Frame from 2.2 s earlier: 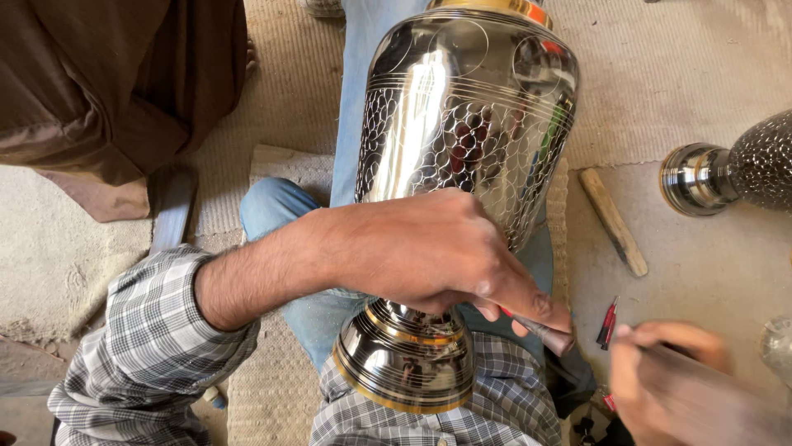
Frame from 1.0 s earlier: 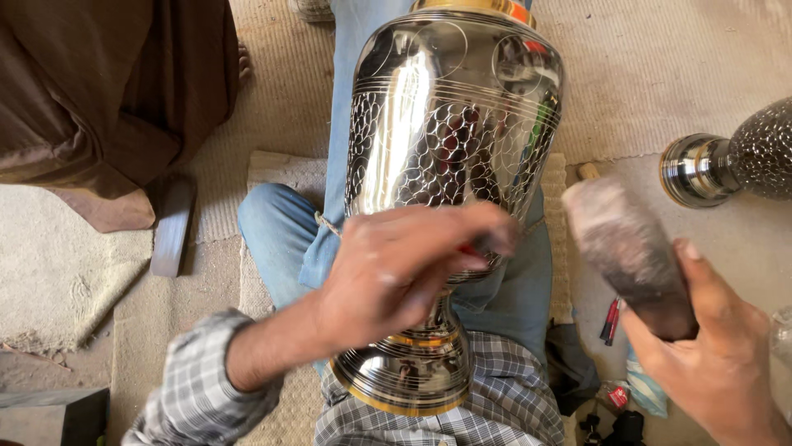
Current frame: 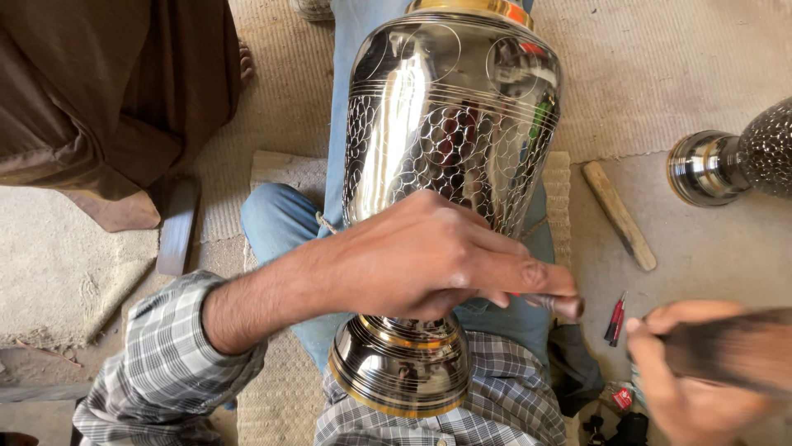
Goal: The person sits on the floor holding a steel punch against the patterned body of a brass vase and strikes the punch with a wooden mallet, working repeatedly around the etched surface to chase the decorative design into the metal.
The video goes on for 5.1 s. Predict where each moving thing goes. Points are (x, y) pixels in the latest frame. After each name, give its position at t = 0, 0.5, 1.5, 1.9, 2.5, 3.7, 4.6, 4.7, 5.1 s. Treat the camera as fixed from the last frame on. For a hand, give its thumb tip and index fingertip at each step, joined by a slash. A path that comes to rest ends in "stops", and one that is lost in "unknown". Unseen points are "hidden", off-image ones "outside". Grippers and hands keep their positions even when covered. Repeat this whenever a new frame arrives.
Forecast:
steel punch with red band: (554, 301) (545, 329) (551, 310) (546, 269) hidden (516, 220) (553, 265) (554, 255) (477, 223)
dark wooden mallet: (730, 352) (692, 387) (694, 373) (677, 276) (571, 248) (637, 261) (676, 291) (667, 267) (770, 162)
left hand: (483, 282)/(570, 281) (507, 330)/(591, 337) (489, 295)/(573, 302) (466, 268)/(552, 238) (441, 250)/(454, 225) (505, 239)/(544, 193) (483, 266)/(575, 250) (478, 255)/(562, 231) (473, 238)/(488, 201)
right hand: (632, 318)/(697, 294) (610, 341)/(660, 350) (604, 318)/(645, 326) (632, 294)/(672, 279) (684, 287)/(654, 224) (638, 302)/(696, 231) (611, 293)/(682, 282) (623, 283)/(681, 264) (686, 242)/(714, 250)

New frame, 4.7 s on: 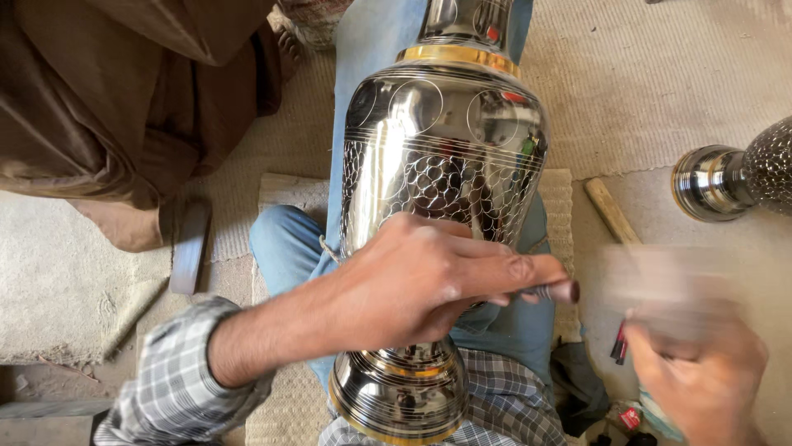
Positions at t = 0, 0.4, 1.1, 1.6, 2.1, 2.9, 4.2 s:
steel punch with red band: (549, 291) (473, 259) hidden hidden (507, 231) (550, 314) (554, 295)
dark wooden mallet: (671, 297) (775, 195) (598, 265) (564, 280) (660, 344) (722, 376) (657, 319)
left hand: (476, 286)/(556, 268) (471, 272)/(483, 240) (435, 287)/(433, 262) (444, 298)/(408, 285) (488, 268)/(516, 199) (512, 312)/(591, 310) (499, 296)/(596, 280)
right hand: (627, 312)/(684, 296) (691, 272)/(719, 281) (735, 281)/(667, 220) (727, 314)/(614, 232) (522, 300)/(608, 265) (611, 366)/(682, 336) (625, 337)/(699, 320)

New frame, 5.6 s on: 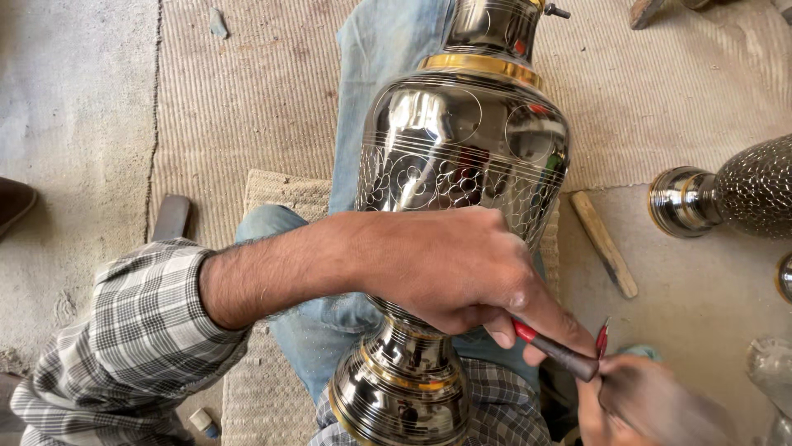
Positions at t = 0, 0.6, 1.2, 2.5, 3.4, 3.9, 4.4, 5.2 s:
steel punch with red band: (554, 349) (544, 388) (578, 330) hidden (553, 280) (570, 315) (547, 263) (451, 246)
dark wooden mallet: (662, 406) (626, 419) (691, 412) (662, 357) outside (778, 332) outside (605, 150)
left hand: (511, 351)/(597, 360) (511, 371)/(572, 425) (524, 341)/(573, 336) outside (519, 299)/(581, 259) (525, 309)/(620, 297) (521, 283)/(559, 230) (469, 264)/(447, 224)
right hand: (587, 371)/(611, 372) (597, 366)/(618, 389) (634, 367)/(666, 385) (508, 311)/(573, 272) (693, 354)/(714, 370) (753, 340)/(771, 359) (775, 291)/outside (767, 209)/(671, 148)

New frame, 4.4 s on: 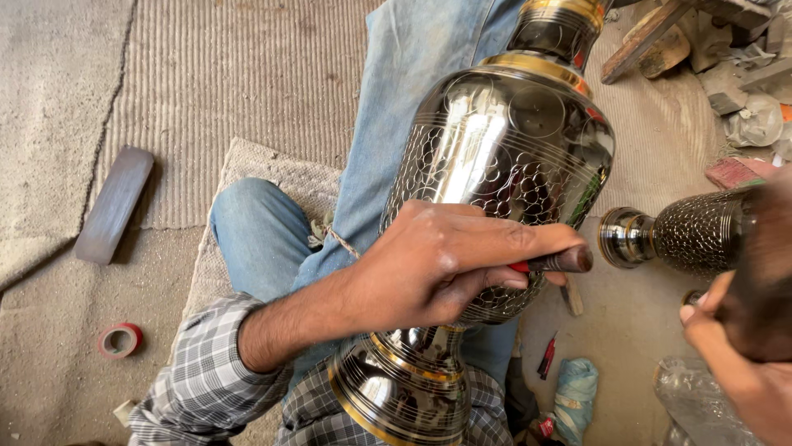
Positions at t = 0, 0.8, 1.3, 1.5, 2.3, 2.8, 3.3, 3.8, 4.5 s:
steel punch with red band: (554, 261) (460, 238) (480, 235) (521, 251) (570, 327) (557, 294) (450, 259) (443, 270) (512, 272)
dark wooden mallet: (761, 279) (590, 174) (642, 174) (733, 135) (730, 392) (722, 311) (615, 169) (551, 229) (650, 252)
left hand: (523, 279)/(575, 232) (473, 258)/(461, 217) (492, 262)/(478, 207) (516, 276)/(529, 223) (525, 324)/(595, 307) (503, 287)/(569, 271) (461, 269)/(460, 235) (462, 280)/(432, 253) (500, 289)/(513, 261)
right hand: (688, 313)/(712, 322) (707, 241)/(649, 180) (710, 230)/(726, 159) (722, 266)/(740, 233) (655, 352)/(655, 366) (668, 333)/(675, 324) (707, 266)/(661, 211) (715, 249)/(633, 199) (688, 303)/(707, 262)

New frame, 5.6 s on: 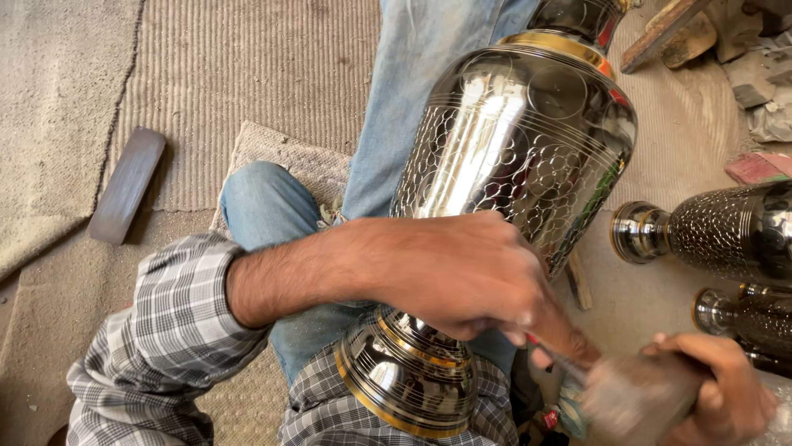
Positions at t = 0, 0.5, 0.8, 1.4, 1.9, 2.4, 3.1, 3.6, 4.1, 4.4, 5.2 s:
steel punch with red band: (557, 357) (530, 281) hidden hidden hidden (504, 272) (509, 286) (558, 325) (551, 336) (543, 350) (401, 181)
dark wooden mallet: (643, 394) (752, 331) (585, 277) (562, 250) (568, 288) (599, 294) (633, 296) (598, 342) (582, 347) (590, 389) (621, 401)
left hand: (514, 323)/(607, 355) (500, 300)/(543, 256) (486, 282)/(501, 252) (463, 282)/(430, 247) (450, 292)/(454, 286) (502, 294)/(511, 262) (485, 293)/(510, 270) (508, 288)/(583, 304) (511, 341)/(583, 335) (511, 347)/(574, 353) (419, 215)/(420, 155)
right hand: (653, 362)/(691, 366) (686, 336)/(708, 306) (685, 324)/(684, 276) (675, 298)/(619, 239) (691, 331)/(629, 271) (653, 340)/(682, 287) (646, 330)/(701, 278) (575, 354)/(615, 339) (529, 355)/(571, 343) (539, 358)/(570, 357) (543, 344)/(617, 345)

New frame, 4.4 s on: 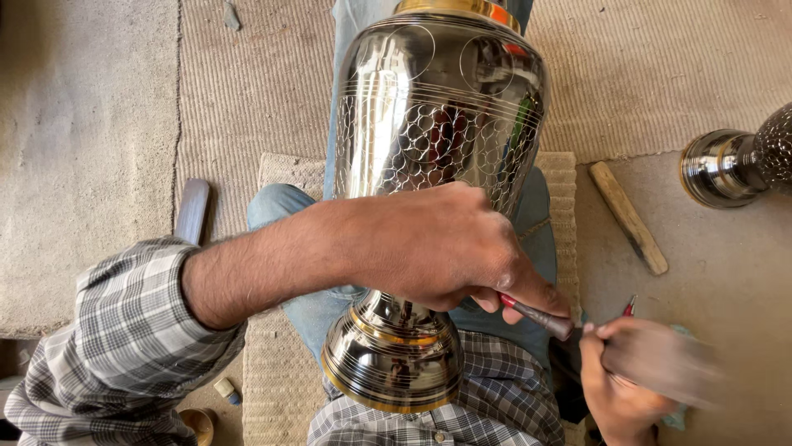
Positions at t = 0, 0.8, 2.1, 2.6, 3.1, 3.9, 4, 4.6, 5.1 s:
steel punch with red band: (536, 316) (321, 170) (330, 218) (409, 219) (422, 216) (499, 286) (524, 301) (539, 310) (538, 297)
dark wooden mallet: (656, 362) (679, 371) (705, 332) (791, 280) outside (729, 303) outside outside outside
large etched brass vase: (433, 164) (433, 164) (464, 173) (449, 159) stops
left hand: (500, 316)/(573, 315) (353, 197)/(330, 142) (361, 236)/(336, 190) (432, 244)/(407, 190) (444, 239)/(419, 189) (470, 276)/(508, 271) (476, 280)/(529, 280) (493, 308)/(572, 311) (500, 299)/(558, 275)
right hand: (590, 331)/(622, 326) (574, 313)/(668, 304) (552, 291)/(628, 257) (682, 309)/(778, 240) (786, 238)/outside outside (788, 338)/outside outside (782, 336)/outside

